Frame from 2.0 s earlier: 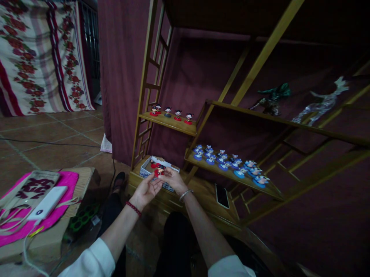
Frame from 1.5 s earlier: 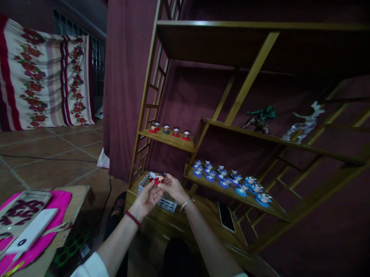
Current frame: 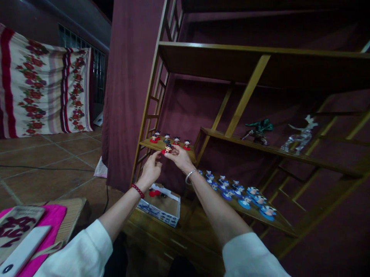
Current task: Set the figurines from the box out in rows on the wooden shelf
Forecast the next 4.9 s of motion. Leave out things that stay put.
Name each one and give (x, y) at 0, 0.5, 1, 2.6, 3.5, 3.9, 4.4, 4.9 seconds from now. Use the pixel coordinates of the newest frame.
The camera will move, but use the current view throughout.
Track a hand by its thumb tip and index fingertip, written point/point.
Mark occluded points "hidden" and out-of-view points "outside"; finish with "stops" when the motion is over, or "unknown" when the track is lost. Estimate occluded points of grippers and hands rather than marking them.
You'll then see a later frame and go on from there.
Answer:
black-haired figurine on red base: (168, 149) (169, 145) hidden (166, 141) stops
left hand: (159, 164)/(159, 153) (163, 164)/(167, 149) (160, 162)/(166, 147) (164, 157)/(167, 149) (161, 159)/(166, 149) (160, 164)/(165, 148) (162, 191)/(162, 175) unknown

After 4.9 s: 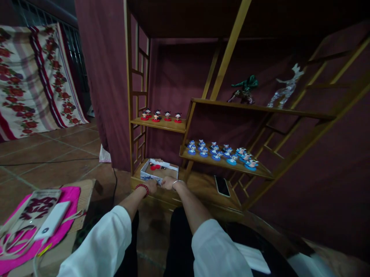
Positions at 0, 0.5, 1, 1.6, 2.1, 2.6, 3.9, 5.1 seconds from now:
right hand: (163, 187)/(162, 187) (165, 175)/(163, 178) (162, 176)/(160, 177) (163, 171)/(163, 165) (162, 171)/(162, 168) (165, 170)/(163, 170) stops

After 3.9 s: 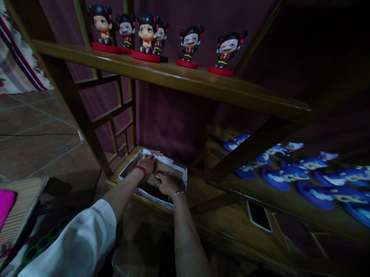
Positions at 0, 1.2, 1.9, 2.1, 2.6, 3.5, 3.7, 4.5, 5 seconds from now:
small black-haired figurine: hidden (145, 171) hidden hidden hidden hidden hidden (149, 179) (150, 176)
left hand: (154, 168)/(158, 162) (143, 171)/(147, 168) (143, 173)/(148, 172) (142, 174)/(144, 175) (139, 177)/(142, 180) unknown
right hand: (156, 183)/(154, 176) (159, 180)/(155, 175) (149, 184)/(145, 181) (149, 182)/(145, 179) (150, 181)/(147, 178) (157, 180)/(153, 178) (158, 176)/(155, 174) (153, 182)/(149, 178) (152, 182)/(149, 177)

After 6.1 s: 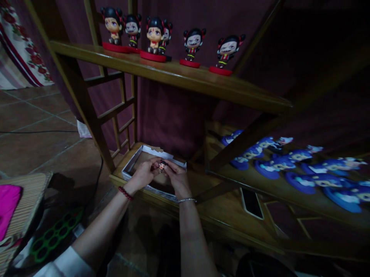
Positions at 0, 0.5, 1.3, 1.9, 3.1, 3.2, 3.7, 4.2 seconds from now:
round red figurine base: hidden hidden hidden (147, 176) hidden hidden (150, 176) (153, 170)
left hand: (161, 170)/(164, 160) (160, 166)/(164, 158) (160, 163)/(161, 162) (147, 175)/(146, 175) (148, 178)/(148, 170) (148, 178)/(148, 170) (149, 174)/(151, 169) (150, 169)/(156, 169)

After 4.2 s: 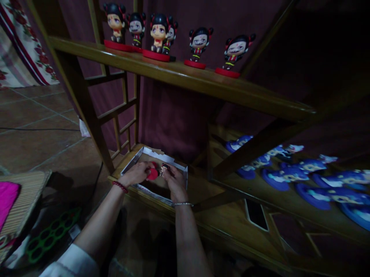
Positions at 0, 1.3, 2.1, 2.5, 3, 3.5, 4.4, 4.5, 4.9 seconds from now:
small black-haired figurine: (165, 169) (163, 167) (164, 163) (164, 162) (163, 162) stops
round red figurine base: (153, 174) (154, 167) (154, 165) stops
left hand: (149, 172)/(155, 172) (154, 174)/(158, 163) (155, 171)/(156, 160) (156, 171)/(158, 157) stops
right hand: (163, 168)/(162, 165) (162, 165)/(162, 163) (163, 163)/(164, 159) (164, 163)/(166, 156) (162, 163)/(165, 156) (162, 163)/(164, 157) stops

